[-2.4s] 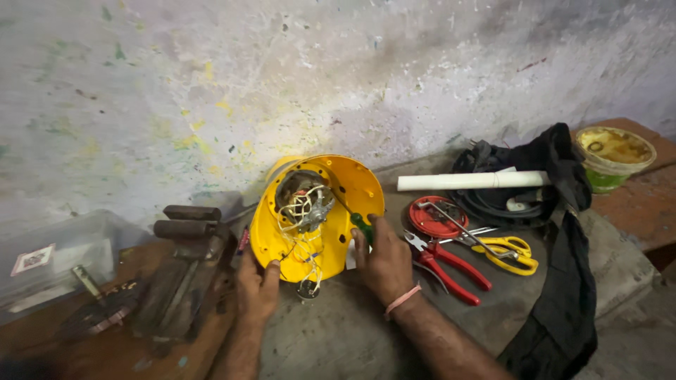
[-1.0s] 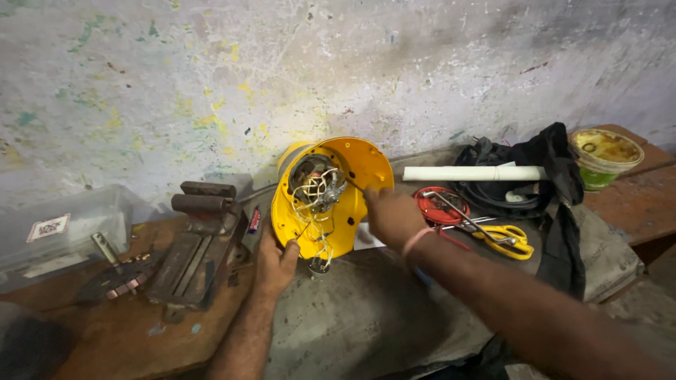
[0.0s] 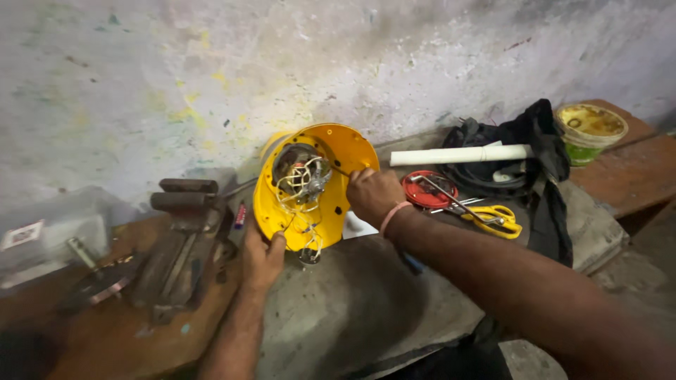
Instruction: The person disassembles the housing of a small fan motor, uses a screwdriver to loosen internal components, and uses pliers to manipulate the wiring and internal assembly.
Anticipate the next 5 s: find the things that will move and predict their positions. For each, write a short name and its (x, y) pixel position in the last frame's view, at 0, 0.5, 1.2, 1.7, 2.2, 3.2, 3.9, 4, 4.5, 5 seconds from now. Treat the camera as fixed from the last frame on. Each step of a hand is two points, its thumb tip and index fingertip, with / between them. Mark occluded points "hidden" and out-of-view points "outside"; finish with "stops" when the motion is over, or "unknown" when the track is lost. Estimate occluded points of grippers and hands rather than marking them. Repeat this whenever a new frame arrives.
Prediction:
green-handled screwdriver: (348, 175) (341, 178) (347, 175) (346, 173) (347, 176) (379, 231) stops
blue-handled pliers: (411, 262) (411, 262) (411, 262) (411, 262) (411, 262) (411, 262) (411, 262) (411, 262) (411, 262) (413, 217)
left hand: (280, 231)/(269, 205) (276, 233)/(263, 204) (279, 230)/(266, 199) (279, 232)/(266, 199) (280, 231)/(268, 201) (273, 231)/(257, 199) (235, 226)/(224, 214) (235, 226)/(227, 215) (238, 225)/(232, 216) (237, 223)/(234, 217)
right hand: (358, 188)/(364, 185) (344, 180)/(356, 191) (351, 186)/(362, 186) (352, 187)/(364, 185) (347, 188)/(361, 191) (406, 243)/(412, 232) (436, 248)/(442, 230) (438, 252)/(438, 231) (428, 251)/(437, 235) (423, 225)/(431, 221)

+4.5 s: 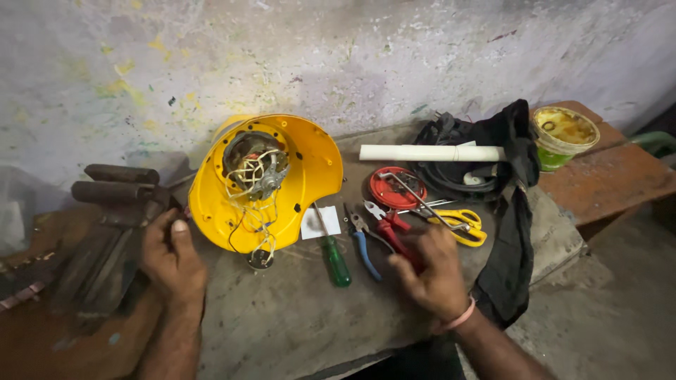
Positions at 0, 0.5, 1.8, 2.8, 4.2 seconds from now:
blue-handled pliers: (364, 240) (377, 224) hidden (416, 231) (419, 212)
left hand: (178, 224)/(174, 212) (178, 221)/(175, 213) (171, 222)/(175, 218) (274, 255)/(264, 236) (250, 238)/(248, 226)
right hand: (390, 262)/(401, 245) (387, 233)/(396, 229) (371, 235)/(364, 224) (287, 252)/(282, 247) (424, 222)/(440, 215)

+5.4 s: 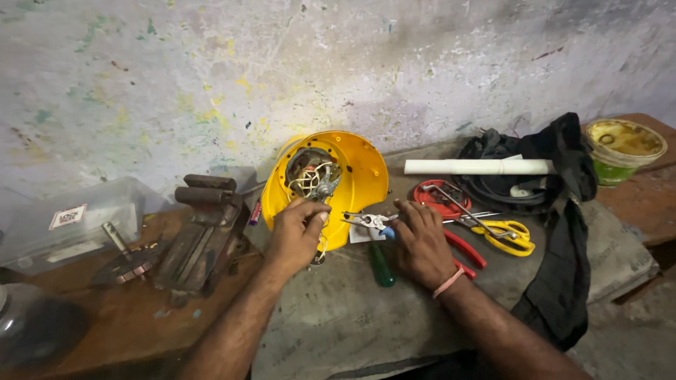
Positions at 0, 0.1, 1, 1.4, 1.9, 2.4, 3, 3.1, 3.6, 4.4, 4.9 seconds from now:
blue-handled pliers: (378, 225) (377, 224) (373, 230) (372, 233) (365, 239) (349, 241) hidden hidden hidden hidden hidden
left hand: (325, 216)/(327, 209) (329, 216)/(331, 211) (332, 222)/(330, 225) (345, 222)/(335, 227) (329, 217)/(323, 227) (317, 219)/(313, 227) (288, 232)/(252, 211) (291, 233)/(258, 212) (285, 237)/(279, 228) stops
right hand: (398, 240)/(391, 218) (399, 238)/(390, 218) (398, 248)/(387, 226) (390, 249)/(386, 230) (378, 269)/(380, 232) (370, 276)/(356, 244) (324, 244)/(313, 210) (310, 237)/(304, 206) (286, 232)/(294, 198) (286, 227)/(290, 199) (291, 229)/(301, 193)

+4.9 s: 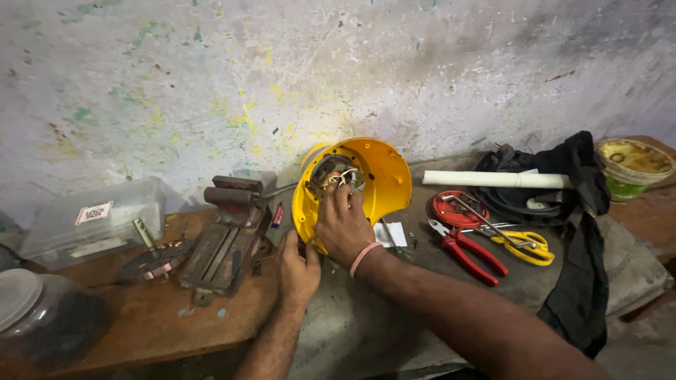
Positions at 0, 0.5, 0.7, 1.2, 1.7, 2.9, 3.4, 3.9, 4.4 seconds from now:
green-handled screwdriver: (391, 237) (391, 237) (391, 237) (391, 237) (402, 238) (317, 196) (313, 199) stops
blue-handled pliers: hidden hidden (336, 206) (444, 244) (434, 252) stops
left hand: (313, 243)/(306, 233) (312, 243)/(305, 231) (312, 242)/(303, 229) (315, 242)/(309, 230) (315, 240)/(303, 222) (329, 216)/(287, 191) stops
right hand: (321, 232)/(333, 197) (329, 223)/(338, 195) (347, 229)/(351, 203) (446, 271)/(456, 257) (394, 276)/(400, 251) (337, 224)/(334, 214) (336, 238)/(334, 229) stops

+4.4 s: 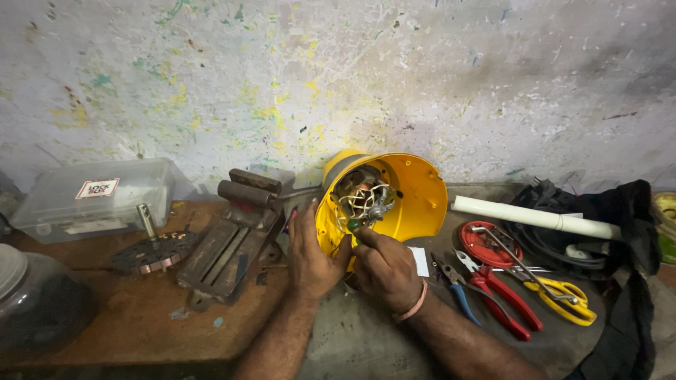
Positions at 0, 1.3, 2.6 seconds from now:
left hand: (350, 235)/(313, 200) (343, 236)/(312, 203) (332, 234)/(312, 199)
right hand: (358, 257)/(358, 247) (361, 244)/(367, 224) (354, 248)/(359, 220)

